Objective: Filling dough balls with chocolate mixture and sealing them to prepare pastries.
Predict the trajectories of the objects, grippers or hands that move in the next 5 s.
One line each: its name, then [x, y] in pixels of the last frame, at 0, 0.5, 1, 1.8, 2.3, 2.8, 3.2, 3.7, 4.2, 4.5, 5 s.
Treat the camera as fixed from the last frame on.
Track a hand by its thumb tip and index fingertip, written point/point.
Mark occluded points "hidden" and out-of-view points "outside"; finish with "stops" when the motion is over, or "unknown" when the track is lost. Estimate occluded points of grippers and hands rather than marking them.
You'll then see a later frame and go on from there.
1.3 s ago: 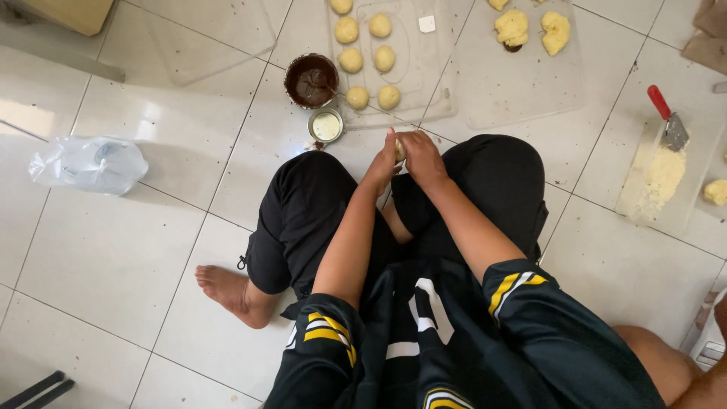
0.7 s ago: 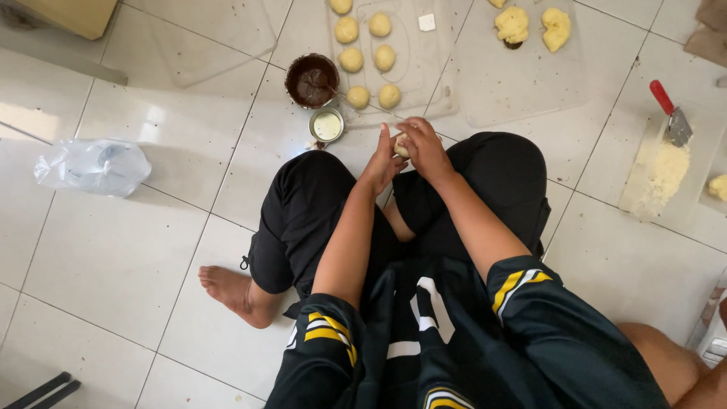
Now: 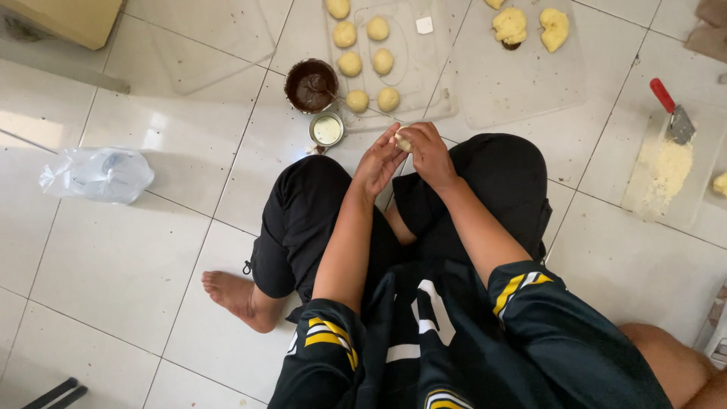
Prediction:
pale yellow dough ball: [404, 141] [407, 143] [410, 145] [413, 154] [414, 157] [412, 151] [415, 157] [412, 156] [407, 145] [411, 148] [413, 144]
left hand: [392, 140]/[395, 125] [399, 139]/[404, 126] [398, 136]/[409, 129] [405, 145]/[412, 139] [403, 142]/[414, 143] [400, 139]/[411, 140] [399, 139]/[415, 149] [400, 136]/[417, 149] [390, 132]/[412, 135] stops
right hand: [408, 136]/[397, 133] [414, 133]/[400, 135] [421, 135]/[402, 137] [415, 142]/[409, 146] [419, 143]/[410, 150] [420, 142]/[406, 141] [415, 147]/[415, 148] [417, 142]/[414, 150] [411, 141]/[403, 140] [417, 139]/[411, 148] [420, 136]/[404, 133]

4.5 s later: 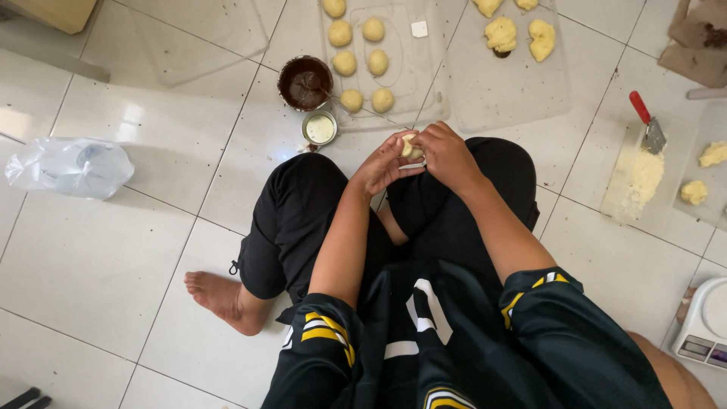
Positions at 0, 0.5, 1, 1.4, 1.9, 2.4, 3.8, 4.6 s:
right hand: [419, 138]/[412, 146] [422, 135]/[407, 131] [427, 134]/[417, 142] [421, 134]/[409, 135] [420, 148]/[415, 130] [430, 134]/[415, 111] [425, 138]/[414, 141] [420, 144]/[413, 135]

